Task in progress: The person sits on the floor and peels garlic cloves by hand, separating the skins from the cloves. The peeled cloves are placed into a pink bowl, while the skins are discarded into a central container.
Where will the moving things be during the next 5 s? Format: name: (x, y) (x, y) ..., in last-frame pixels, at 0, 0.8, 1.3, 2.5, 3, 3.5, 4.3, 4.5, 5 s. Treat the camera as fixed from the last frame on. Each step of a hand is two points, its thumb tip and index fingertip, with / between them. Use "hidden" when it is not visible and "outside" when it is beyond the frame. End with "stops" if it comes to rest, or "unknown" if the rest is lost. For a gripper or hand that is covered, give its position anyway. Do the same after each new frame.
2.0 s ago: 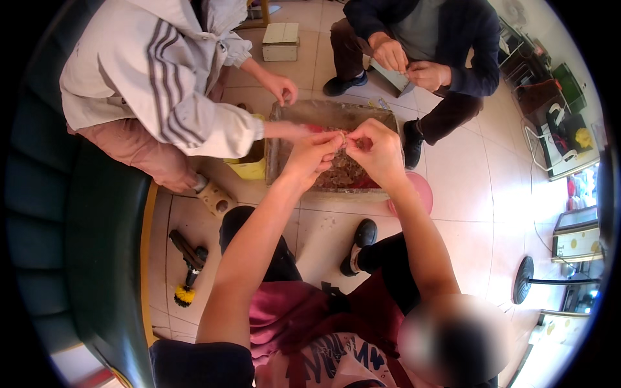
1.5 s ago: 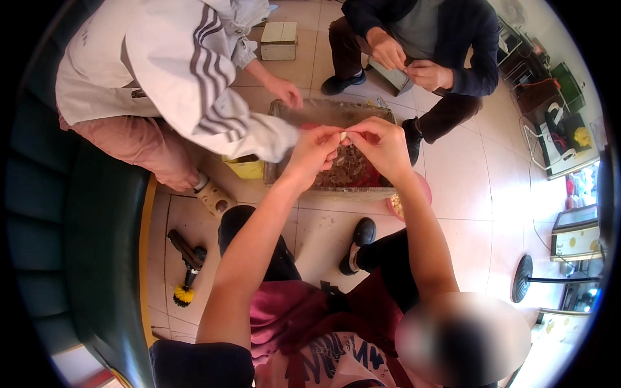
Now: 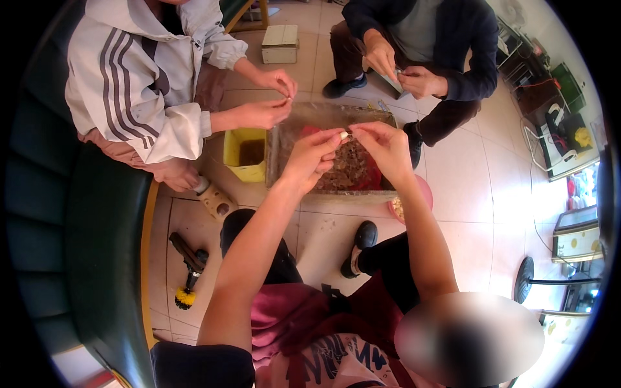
left hand: (337, 135)/(343, 132) (335, 139)/(343, 142) (287, 114)/(318, 112) (331, 130)/(338, 132) (334, 133)/(335, 131) (330, 130)/(338, 137) (337, 136)/(343, 137) (333, 132)/(339, 133) (338, 137)/(344, 137)
right hand: (358, 136)/(358, 128) (346, 144)/(345, 134) (334, 154)/(333, 142) (348, 136)/(348, 128) (345, 137)/(350, 135) (349, 136)/(352, 132) (361, 126)/(361, 121) (350, 141)/(350, 134) (362, 129)/(365, 126)

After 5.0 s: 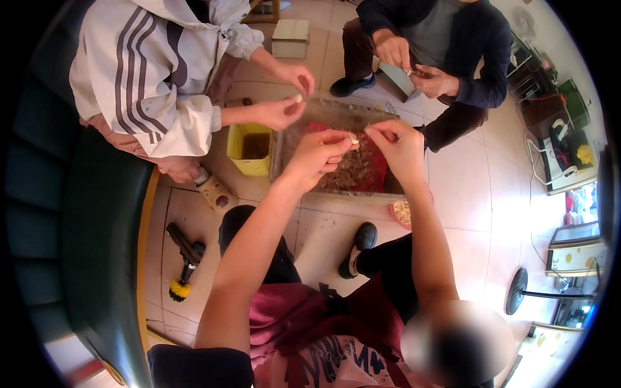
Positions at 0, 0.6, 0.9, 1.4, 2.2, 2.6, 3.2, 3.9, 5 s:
left hand: (350, 140)/(355, 140) (353, 140)/(356, 138) (352, 141)/(351, 134) (353, 146)/(353, 135) (343, 145)/(342, 132) (348, 150)/(350, 135) (347, 133)/(354, 140) (325, 113)/(350, 125) (341, 128)/(347, 139)
right hand: (373, 134)/(377, 131) (361, 146)/(364, 143) (375, 133)/(380, 128) (368, 142)/(370, 136) (360, 146)/(361, 142) (361, 147)/(364, 143) (357, 139)/(355, 132) (344, 155)/(344, 146) (363, 136)/(368, 133)

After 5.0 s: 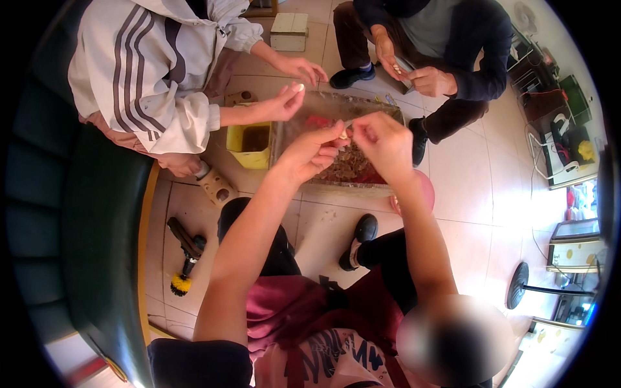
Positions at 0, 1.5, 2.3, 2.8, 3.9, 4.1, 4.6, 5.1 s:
garlic clove: (343, 134) (349, 130) (340, 138) (356, 119) hidden hidden hidden hidden
left hand: (338, 121)/(345, 132) (343, 123)/(348, 130) (337, 120)/(350, 128) (319, 105)/(345, 119) (345, 125)/(348, 122) stops

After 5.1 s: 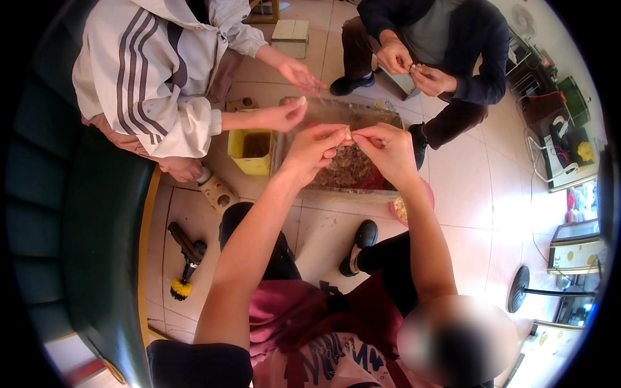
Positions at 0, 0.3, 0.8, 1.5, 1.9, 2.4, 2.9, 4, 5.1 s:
left hand: (343, 132)/(347, 131) (345, 134)/(348, 131) (343, 130)/(348, 129) (340, 129)/(345, 129) (342, 130)/(345, 131) (345, 129)/(349, 130) (350, 136)/(353, 135) (352, 139)/(355, 126) (340, 118)/(349, 127)
right hand: (360, 139)/(361, 134) (359, 142)/(360, 139) (364, 137)/(366, 129) (358, 139)/(362, 134) (354, 140)/(356, 135) (367, 135)/(371, 128) (364, 139)/(367, 135) (380, 126)/(385, 121) (353, 138)/(357, 130)

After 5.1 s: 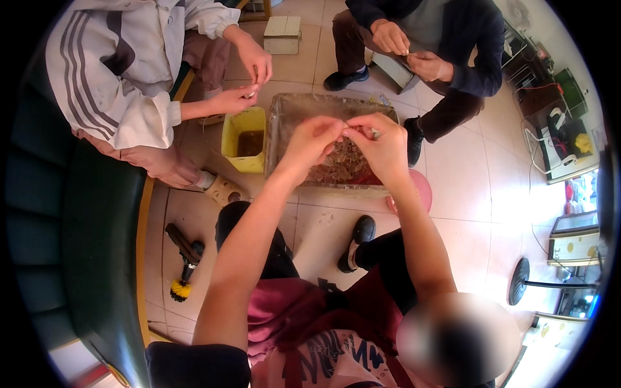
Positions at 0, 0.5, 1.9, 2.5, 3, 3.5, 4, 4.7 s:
garlic clove: hidden hidden hidden hidden hidden hidden (325, 147) (339, 128)
left hand: (332, 115)/(341, 124) (340, 130)/(345, 132) (342, 133)/(344, 127) (340, 133)/(346, 126) (340, 130)/(345, 124) (335, 124)/(343, 124) (288, 102)/(326, 105) (325, 121)/(335, 124)
right hand: (346, 135)/(350, 126) (354, 136)/(356, 131) (363, 127)/(369, 122) (355, 133)/(359, 128) (360, 132)/(363, 127) (349, 138)/(353, 119) (340, 154)/(338, 142) (348, 135)/(352, 123)

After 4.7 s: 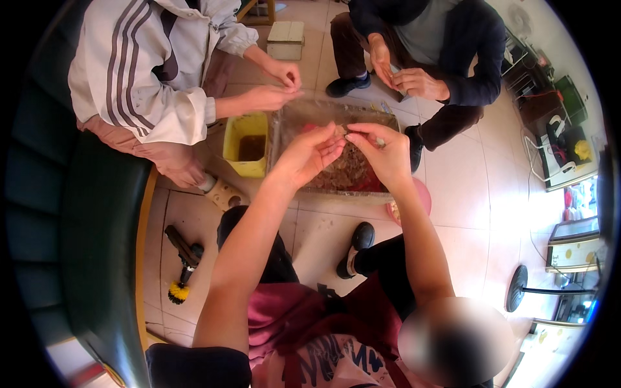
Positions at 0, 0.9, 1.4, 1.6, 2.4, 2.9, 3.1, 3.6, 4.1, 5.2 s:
left hand: (329, 126)/(338, 129) (338, 134)/(346, 137) (335, 131)/(344, 128) (338, 133)/(346, 131) (341, 137)/(345, 130) (339, 141)/(342, 132) (342, 142)/(346, 130) (342, 140)/(341, 128) (325, 124)/(328, 117) (340, 151)/(343, 153)
right hand: (351, 139)/(355, 128) (368, 131)/(371, 129) (355, 140)/(354, 135) (353, 142)/(355, 139) (363, 136)/(368, 132) (353, 148)/(358, 144) (362, 139)/(368, 136) (359, 139)/(362, 135) (369, 132)/(373, 126) (433, 189)/(425, 195)

